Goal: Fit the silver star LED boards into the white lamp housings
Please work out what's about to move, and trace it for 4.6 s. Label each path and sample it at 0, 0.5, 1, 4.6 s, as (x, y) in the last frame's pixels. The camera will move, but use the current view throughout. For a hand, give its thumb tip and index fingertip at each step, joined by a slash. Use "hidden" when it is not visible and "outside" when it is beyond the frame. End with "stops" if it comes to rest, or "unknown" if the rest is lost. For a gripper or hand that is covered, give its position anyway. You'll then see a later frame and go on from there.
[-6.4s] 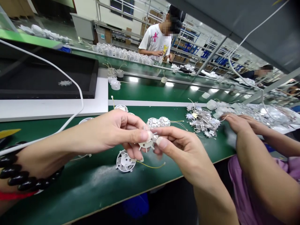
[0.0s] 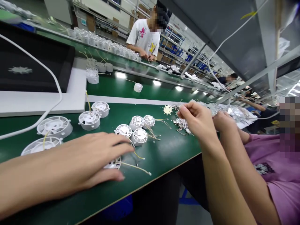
silver star LED board: (167, 110) (123, 147) (135, 143) hidden
white round lamp housing: (112, 162) (133, 116) stops
left hand: (121, 172)/(132, 153) (136, 124)/(143, 147) (138, 142)/(145, 134) (72, 127)/(51, 136)
right hand: (179, 106)/(178, 111) (158, 136)/(156, 145) (163, 143)/(161, 152) (117, 114)/(120, 101)

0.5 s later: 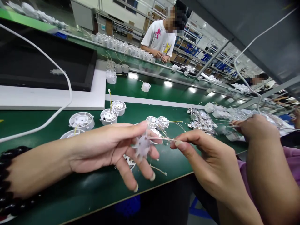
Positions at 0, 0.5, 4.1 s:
silver star LED board: (142, 146) (153, 143) hidden
left hand: (159, 125)/(163, 148) (160, 142)/(164, 135) (96, 123)/(80, 128)
right hand: (177, 139)/(174, 148) (180, 147)/(179, 155) (132, 113)/(136, 101)

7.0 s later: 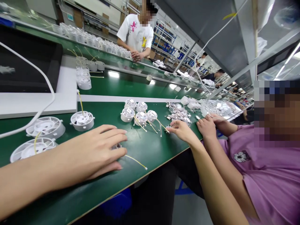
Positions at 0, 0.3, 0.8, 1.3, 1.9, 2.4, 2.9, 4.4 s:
silver star LED board: (167, 129) (141, 132) (124, 125) (124, 129) (122, 145) (125, 136) (128, 145) (119, 137)
white round lamp housing: (115, 148) (106, 157) stops
left hand: (123, 159)/(121, 159) (136, 148)/(137, 136) (123, 130)/(122, 121) (126, 138)/(126, 122) (120, 156)/(117, 155) (119, 145)/(124, 143) (127, 149)/(123, 157) (115, 156)/(130, 135)
right hand: (165, 126)/(172, 126) (142, 123)/(147, 120) (148, 118)/(145, 116) (146, 114)/(132, 104) (129, 123)/(111, 118) (139, 134)/(115, 121) (113, 119)/(111, 123) (114, 145)/(124, 147)

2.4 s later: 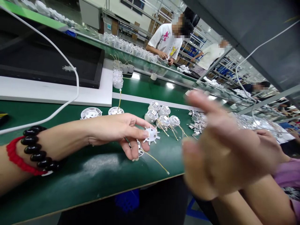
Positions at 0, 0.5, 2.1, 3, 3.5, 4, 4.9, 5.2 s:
silver star LED board: (151, 134) (155, 144) (150, 135) (144, 142) (137, 148) (137, 148) (152, 128) (155, 123)
white round lamp housing: (138, 149) (138, 149) (138, 149) (137, 149) (137, 149) (137, 149) (151, 129) (154, 125)
left hand: (152, 141)/(153, 141) (159, 147)/(153, 153) (154, 150)/(162, 135) unknown
right hand: (183, 135)/(169, 120) (152, 118)/(147, 121) (155, 140)/(156, 144) (142, 144)/(150, 154) (138, 148)/(152, 158) (141, 149)/(150, 158) (140, 127)/(137, 119) (118, 111)/(115, 112)

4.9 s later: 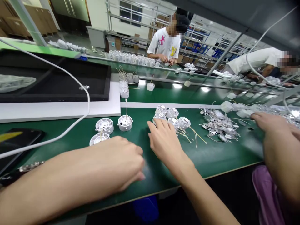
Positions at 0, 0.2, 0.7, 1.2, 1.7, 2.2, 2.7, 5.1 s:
white round lamp housing: (125, 122) (125, 123) (148, 151) (149, 153) (150, 156) (148, 155) stops
silver star LED board: hidden hidden hidden hidden hidden hidden (196, 111) (148, 155)
left hand: (138, 167)/(126, 173) (124, 130)/(113, 136) (149, 157)/(152, 152) unknown
right hand: (149, 132)/(145, 124) (126, 118)/(124, 120) (155, 146)/(156, 155) (213, 123)/(213, 120) (224, 103)/(223, 107) (207, 109)/(207, 110) (210, 95)/(217, 101) (153, 153)/(155, 157)

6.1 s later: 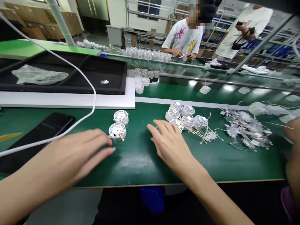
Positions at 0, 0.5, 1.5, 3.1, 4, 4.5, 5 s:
white round lamp housing: (177, 126) (164, 127) (164, 127) (164, 127) (164, 127) (164, 127) hidden
silver star LED board: (177, 124) (164, 125) (164, 125) (164, 125) (164, 125) (164, 125) hidden
white round lamp housing: (117, 131) (124, 150) (131, 161) (144, 151) (152, 152) stops
white round lamp housing: (121, 117) (124, 120) (127, 120) stops
silver star LED board: hidden hidden hidden hidden (272, 106) (163, 124) (155, 131)
left hand: (110, 150)/(109, 144) (111, 161)/(126, 159) (134, 172)/(134, 161) (139, 153)/(152, 154) (159, 140)/(167, 121) unknown
right hand: (152, 137)/(145, 130) (142, 128)/(129, 126) (150, 156)/(144, 162) (219, 122)/(220, 123) (299, 49)/(266, 80) (213, 86)/(192, 106) (161, 125)/(153, 126)

